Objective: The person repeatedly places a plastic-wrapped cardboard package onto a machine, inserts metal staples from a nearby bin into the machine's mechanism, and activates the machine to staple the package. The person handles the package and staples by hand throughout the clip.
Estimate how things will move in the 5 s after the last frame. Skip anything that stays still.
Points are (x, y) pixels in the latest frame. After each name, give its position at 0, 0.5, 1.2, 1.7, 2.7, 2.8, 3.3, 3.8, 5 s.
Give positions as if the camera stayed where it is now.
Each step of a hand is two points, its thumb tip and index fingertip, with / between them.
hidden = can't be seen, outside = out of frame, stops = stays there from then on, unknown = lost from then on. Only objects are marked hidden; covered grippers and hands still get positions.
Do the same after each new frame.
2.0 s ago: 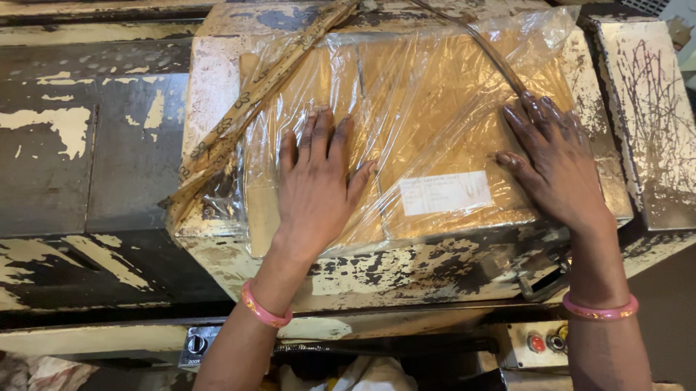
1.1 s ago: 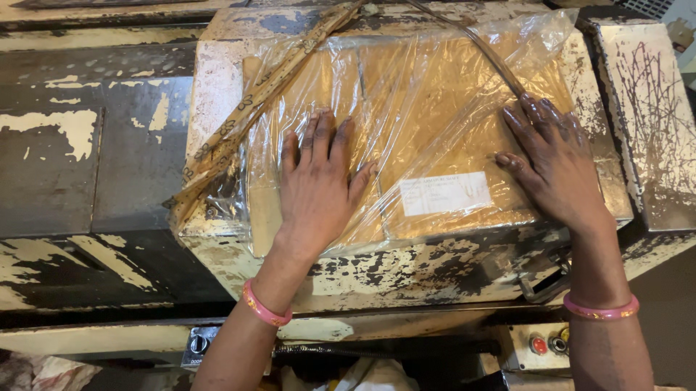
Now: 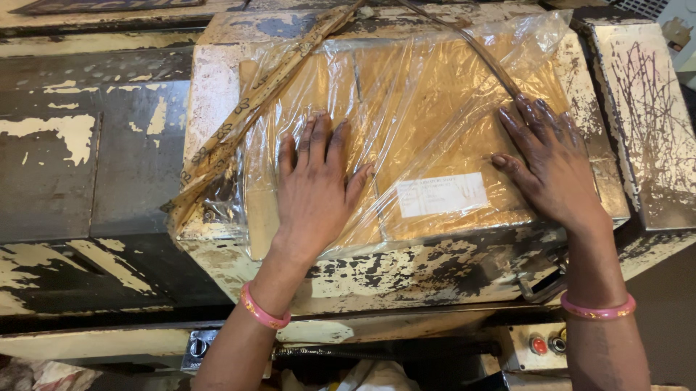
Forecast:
sliding machine door with plastic-wrapped cardboard cover: (399, 155) (399, 155) (399, 155) (399, 155) (399, 155) (399, 155) (399, 155) (399, 155) (371, 167)
left hand: (368, 167)/(339, 121) (369, 167)/(340, 121) (367, 166)/(340, 121) (369, 166)/(340, 120) (369, 166)/(340, 118) (368, 164)/(340, 119) (377, 182)/(351, 138) (518, 295)/(517, 263) (492, 265)/(482, 271)
right hand: (494, 159)/(502, 112) (493, 159)/(502, 112) (494, 159)/(502, 111) (494, 159)/(503, 112) (493, 156)/(503, 108) (494, 157)/(505, 109) (498, 170)/(505, 136) (559, 360)/(563, 364) outside/(593, 387)

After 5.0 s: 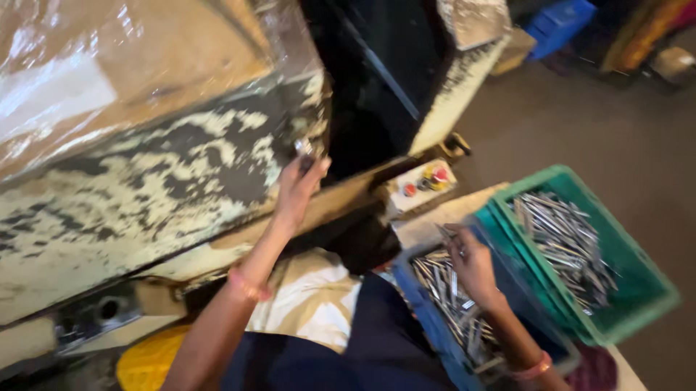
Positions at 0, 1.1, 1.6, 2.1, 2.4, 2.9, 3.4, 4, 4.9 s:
sliding machine door with plastic-wrapped cardboard cover: (109, 98) outside outside outside outside outside outside outside (53, 169)
steel pin: hidden (208, 21) (214, 28) (227, 57) (224, 59) (220, 61) (217, 64) (219, 35) hidden
steel pin: (451, 239) (225, 25) (227, 44) (203, 15) (198, 18) (191, 22) (183, 27) (188, 26) (172, 21)
left hand: (322, 163)/(318, 173) (223, 267)/(218, 266) (220, 271)/(214, 269) (221, 271)/(216, 271) (235, 264)/(232, 263) (144, 324)/(126, 338) (140, 351)/(153, 353) (133, 333)/(120, 336) (193, 269)/(128, 273)
right hand: (451, 246)/(449, 234) (212, 21)/(214, 18) (239, 28)/(228, 26) (215, 18)/(213, 24) (219, 42)/(212, 48) (200, 29)/(203, 29) (190, 32)/(190, 35) (190, 32)/(206, 41) (406, 186)/(402, 182)

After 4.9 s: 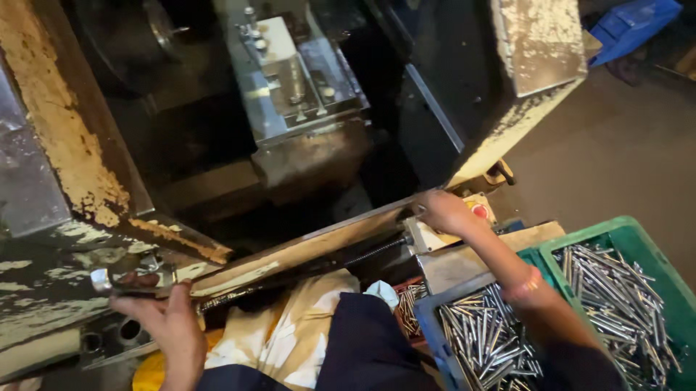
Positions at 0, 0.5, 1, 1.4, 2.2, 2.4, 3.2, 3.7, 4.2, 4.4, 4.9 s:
sliding machine door with plastic-wrapped cardboard cover: (49, 185) (126, 140) (178, 98) (103, 86) stops
left hand: (184, 289)/(121, 287) (326, 252)/(274, 219) (403, 225)/(391, 173) (342, 229)/(346, 189) (20, 155)/outside (12, 155)/outside (50, 154)/outside (44, 150)/outside (54, 156)/outside (58, 159)/outside (60, 157)/outside
right hand: (417, 215)/(414, 209) (447, 259)/(433, 225) (456, 258)/(430, 233) (563, 263)/(564, 248) (172, 22)/outside (195, 20)/outside (195, 20)/outside (199, 18)/outside (198, 32)/outside (196, 32)/outside (198, 35)/outside

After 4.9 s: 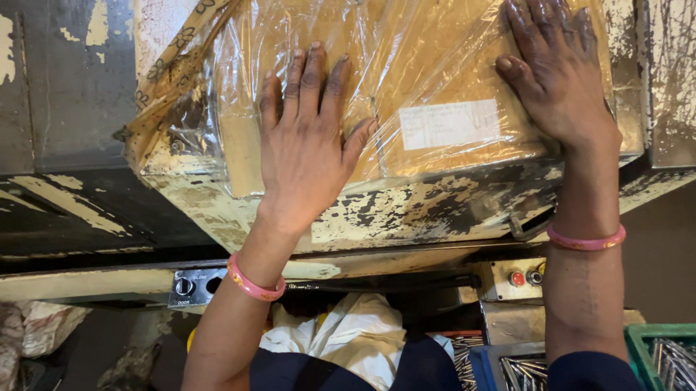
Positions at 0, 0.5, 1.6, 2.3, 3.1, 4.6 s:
left hand: (371, 121)/(339, 59) (372, 120)/(339, 58) (374, 117)/(340, 57) (375, 118)/(341, 58) (375, 117)/(340, 57) (466, 377)/(483, 345)

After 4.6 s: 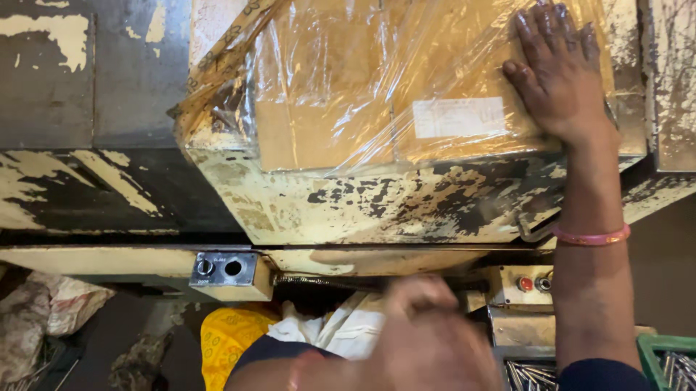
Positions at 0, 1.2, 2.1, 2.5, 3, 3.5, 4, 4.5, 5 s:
sliding machine door with plastic-wrapped cardboard cover: (408, 71) (408, 71) (408, 71) (433, 124) (434, 114) (400, 97) (310, 72) (267, 50) (274, 53)
steel pin: hidden hidden hidden hidden (587, 387) (640, 343) (592, 215) (488, 78) (479, 64)
left hand: (458, 337)/(474, 303) (336, 302)/(332, 292) (512, 263)/(515, 246) (603, 235)/(575, 205) (596, 223)/(574, 230) (489, 208)/(486, 211) (417, 228)/(416, 241) (397, 240)/(392, 248) (392, 250)/(391, 252)
right hand: (508, 64)/(523, 14) (501, 281)/(509, 257) (554, 388)/(557, 390) outside/(534, 385) (545, 375)/(543, 366) (613, 336)/(598, 327) (538, 213)/(524, 207) (442, 83)/(445, 79) (457, 75)/(457, 75)

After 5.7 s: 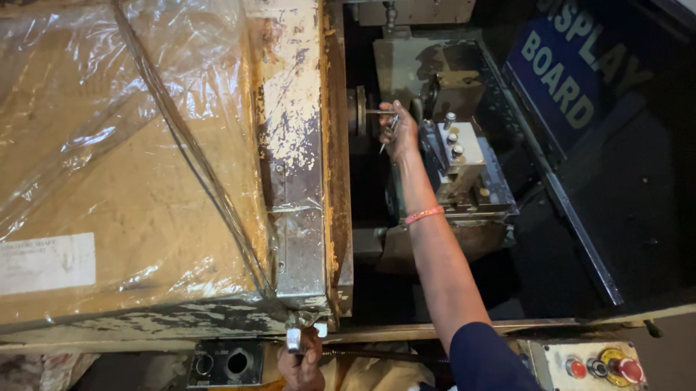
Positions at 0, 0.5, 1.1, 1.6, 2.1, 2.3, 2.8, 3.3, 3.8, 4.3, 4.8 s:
sliding machine door with plastic-wrapped cardboard cover: (125, 168) (87, 204) (90, 204) (90, 204) (90, 204) (90, 204) (69, 197) (233, 233) (300, 217) (262, 210) (178, 246)
steel pin: (388, 135) hidden hidden hidden (370, 117) (371, 117) hidden hidden hidden hidden hidden
steel pin: (380, 112) hidden hidden hidden (354, 110) (355, 109) (381, 131) (381, 131) hidden hidden hidden
left hand: (313, 348)/(314, 343) (322, 347)/(322, 337) (198, 374)/(187, 378) (207, 374)/outside (213, 376)/outside (207, 372)/(192, 377) (324, 363)/(299, 339) (312, 337)/(265, 319) (444, 380)/(401, 324) outside/(488, 333) outside/(351, 358)
right hand: (398, 99)/(384, 105) (367, 110)/(364, 112) (373, 113)/(371, 115) (356, 108)/(351, 117) (355, 107)/(353, 115) (359, 110)/(360, 122) (379, 169)/(383, 169) (545, 382)/(546, 360) outside/(551, 368) unknown

